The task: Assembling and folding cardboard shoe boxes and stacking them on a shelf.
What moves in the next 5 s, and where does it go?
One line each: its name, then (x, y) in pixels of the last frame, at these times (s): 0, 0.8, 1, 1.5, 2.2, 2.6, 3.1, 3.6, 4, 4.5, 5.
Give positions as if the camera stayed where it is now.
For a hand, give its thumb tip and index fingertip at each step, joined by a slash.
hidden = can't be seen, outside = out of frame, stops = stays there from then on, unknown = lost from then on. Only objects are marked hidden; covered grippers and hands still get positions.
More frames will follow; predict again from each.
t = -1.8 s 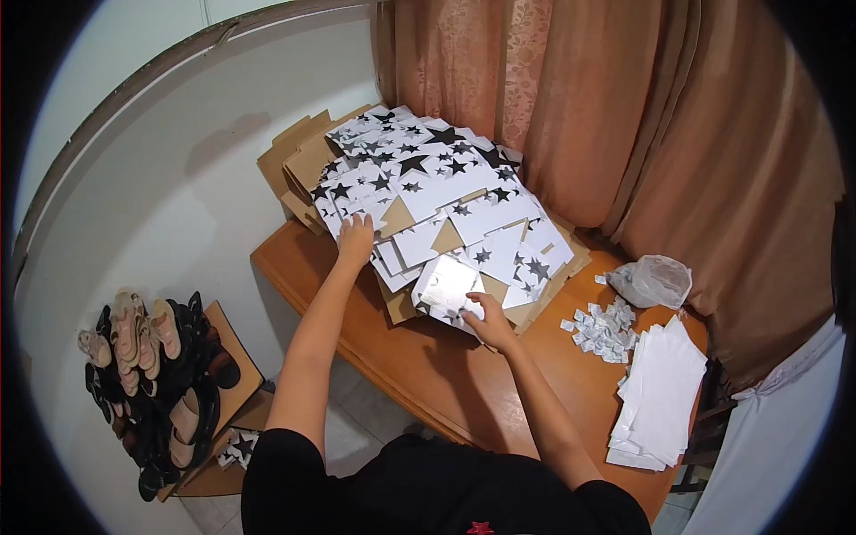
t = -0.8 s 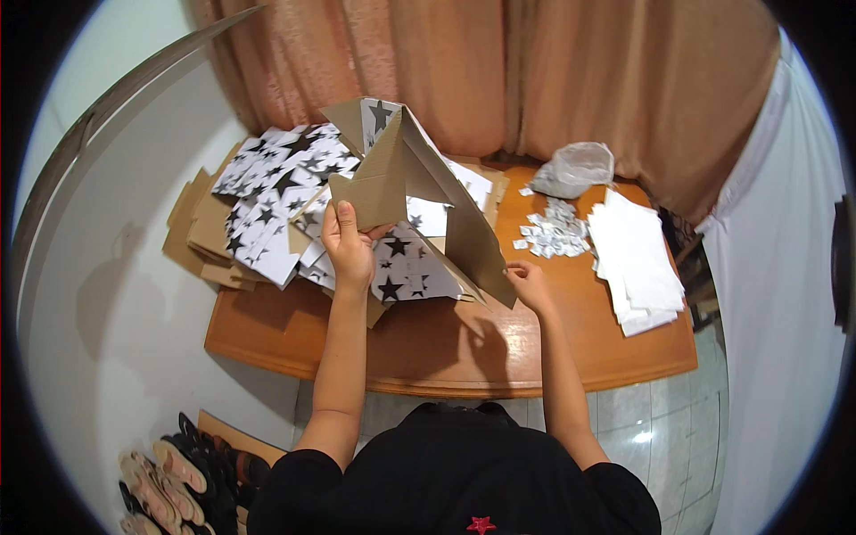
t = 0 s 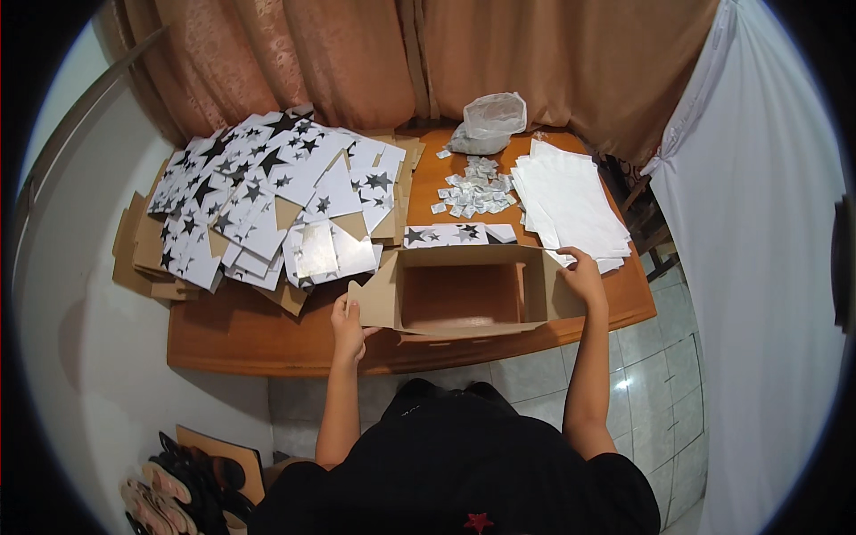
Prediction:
white star-patterned cardboard shoe box: (461, 281) (484, 278) (486, 279) (490, 279) (483, 289) stops
left hand: (354, 299)/(360, 294) (451, 318)/(406, 274) (451, 325)/(407, 270) (474, 328)/(464, 271) (480, 344)/(456, 272) (488, 334)/(475, 295) (424, 294)/(393, 274) (467, 319)/(461, 292) (466, 326)/(461, 306) (463, 335)/(467, 312) (472, 310)/(466, 291)
right hand: (563, 268)/(560, 259) (540, 264)/(549, 247) (537, 260)/(547, 243) (546, 279)/(551, 268) (532, 291)/(550, 263) (522, 297)/(546, 252) (510, 291)/(535, 240) (505, 288)/(527, 248) (506, 289)/(527, 249) (504, 285)/(527, 249) (537, 265)/(534, 244)

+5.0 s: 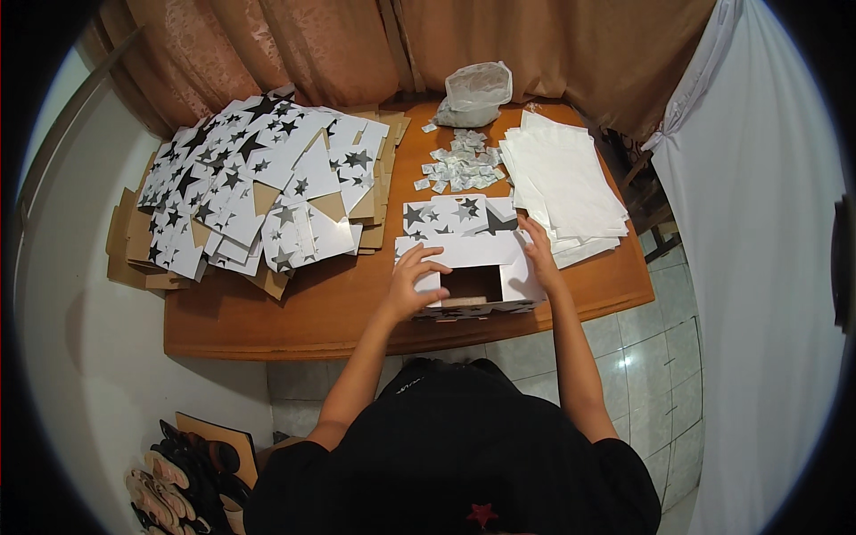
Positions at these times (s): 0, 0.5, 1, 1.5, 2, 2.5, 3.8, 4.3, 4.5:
white star-patterned cardboard shoe box: (464, 266) (467, 269) (464, 271) (459, 270) (459, 272) (463, 272) (463, 272) (443, 218) (424, 206)
left hand: (449, 294)/(444, 272) (441, 271)/(404, 243) (438, 279)/(396, 249) (421, 286)/(400, 270) (431, 284)/(395, 263) (439, 271)/(444, 234) (408, 280)/(399, 284) (415, 273)/(379, 212) (440, 280)/(424, 213)
right hand: (522, 244)/(521, 221) (509, 252)/(519, 225) (497, 266)/(504, 231) (490, 267)/(503, 228) (506, 246)/(509, 231) (499, 270)/(508, 228) (520, 261)/(540, 246) (522, 235)/(541, 223) (493, 242)/(497, 231)

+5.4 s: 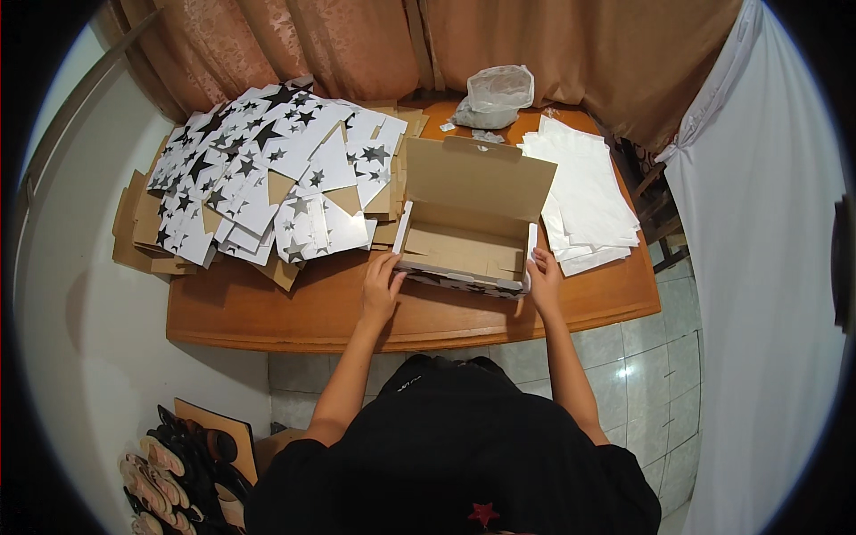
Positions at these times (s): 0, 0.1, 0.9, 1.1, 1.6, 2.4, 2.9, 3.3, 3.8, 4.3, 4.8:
white tissue paper sheet: (587, 185) (587, 185) (587, 185) (587, 185) (587, 185) (591, 181) (587, 200) (500, 184) (467, 227) (464, 210) (467, 220)
left hand: (404, 272)/(398, 256) (400, 269)/(397, 256) (407, 256)/(393, 233) (412, 262)/(400, 238) (425, 247)/(422, 210) (563, 238)/(559, 220) (551, 195)/(552, 191) (460, 189)/(465, 178) (421, 233)/(410, 213) (468, 266)/(467, 253) (470, 275)/(469, 266)
right hand: (528, 260)/(533, 250) (524, 266)/(530, 253) (532, 266)/(534, 240) (533, 257)/(538, 228) (508, 233)/(525, 206) (596, 244)/(597, 244) (567, 240)/(569, 235) (520, 239)/(519, 225) (483, 240)/(479, 227) (481, 252)/(479, 238) (477, 243)/(472, 230)

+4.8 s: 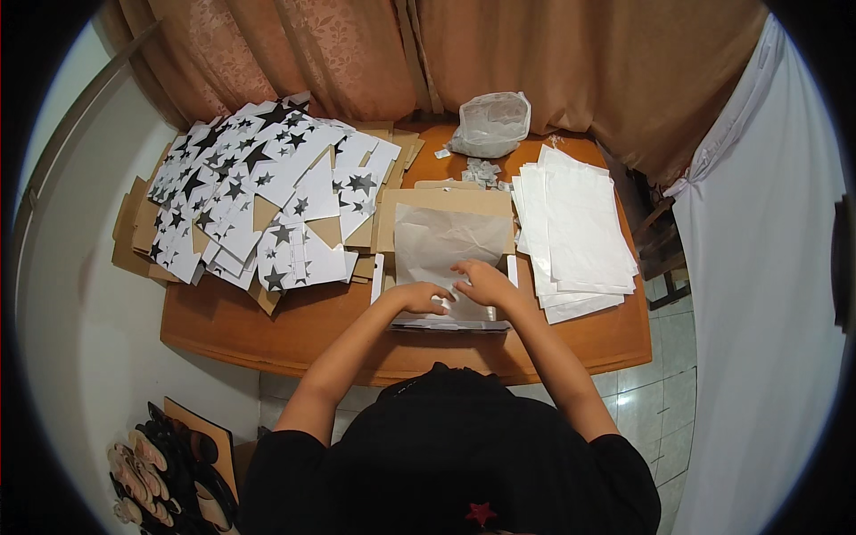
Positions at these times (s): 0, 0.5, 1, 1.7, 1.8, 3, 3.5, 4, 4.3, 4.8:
white tissue paper sheet: (449, 258) (442, 266) (441, 261) (444, 267) (445, 267) (446, 286) (449, 296) (442, 295) stops
left hand: (448, 315)/(451, 303) (446, 324)/(434, 328) (465, 268)/(471, 267) (405, 258)/(375, 216) (407, 262)/(379, 216) (400, 278)/(406, 272) (397, 300)/(400, 302) (397, 298)/(400, 300) (403, 272)/(407, 263) (367, 236)/(379, 232)
right hand: (458, 284)/(455, 269) (521, 222)/(518, 220) (522, 235)/(523, 234) (488, 259)/(501, 239) (491, 254)/(505, 235) (507, 282)/(502, 283) (494, 298)/(496, 291) (485, 309)/(474, 289) (490, 266)/(500, 235) (544, 225)/(517, 220)

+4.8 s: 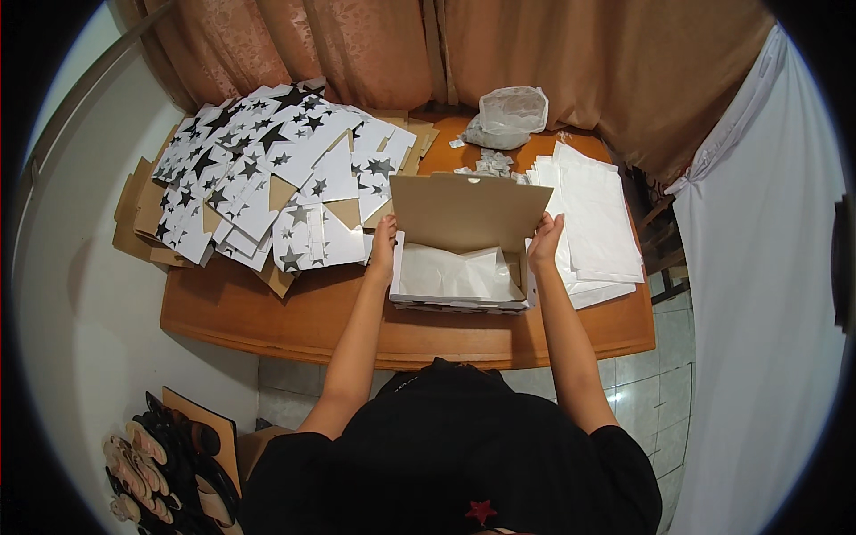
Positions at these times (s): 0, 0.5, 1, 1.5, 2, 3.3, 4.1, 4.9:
white star-patterned cardboard shoe box: (463, 251) (464, 271) (464, 260) (469, 253) stops
left hand: (386, 218)/(397, 216) (424, 307)/(400, 281) (454, 317)/(446, 292) (441, 310)/(448, 291) (436, 276)/(437, 262) (457, 288)/(452, 274) stops
right hand: (559, 214)/(532, 209) (523, 288)/(521, 278) (483, 297)/(505, 267) (487, 288)/(501, 264) (488, 288)/(500, 265) (465, 287)/(466, 273) stops

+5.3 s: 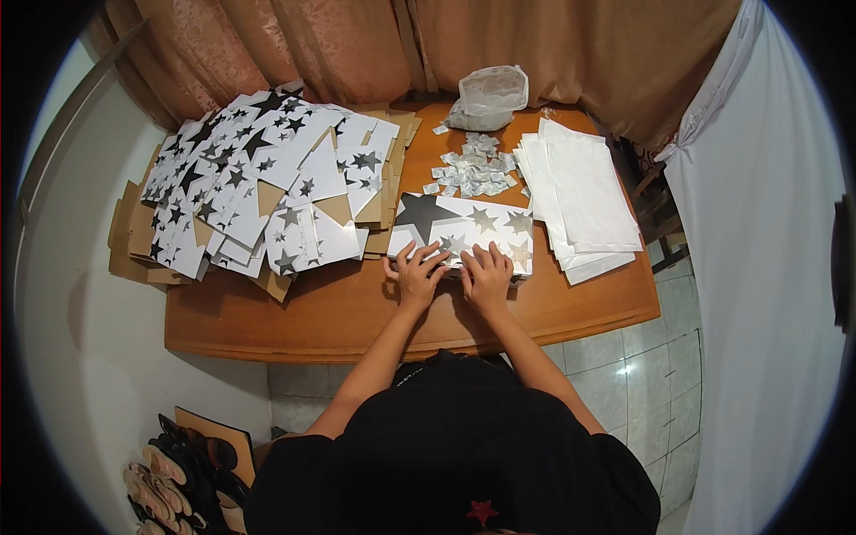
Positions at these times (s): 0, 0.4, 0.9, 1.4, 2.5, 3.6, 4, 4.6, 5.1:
white star-patterned cardboard shoe box: (461, 235) (460, 238) (455, 247) (443, 288) outside hidden hidden hidden hidden
left hand: (447, 269)/(447, 256) (450, 270)/(447, 258) (427, 266)/(411, 258) (447, 338)/(419, 319) outside unknown
right hand: (463, 270)/(465, 254) (460, 269)/(465, 256) (507, 238)/(517, 221) (495, 328)/(487, 289) outside unknown

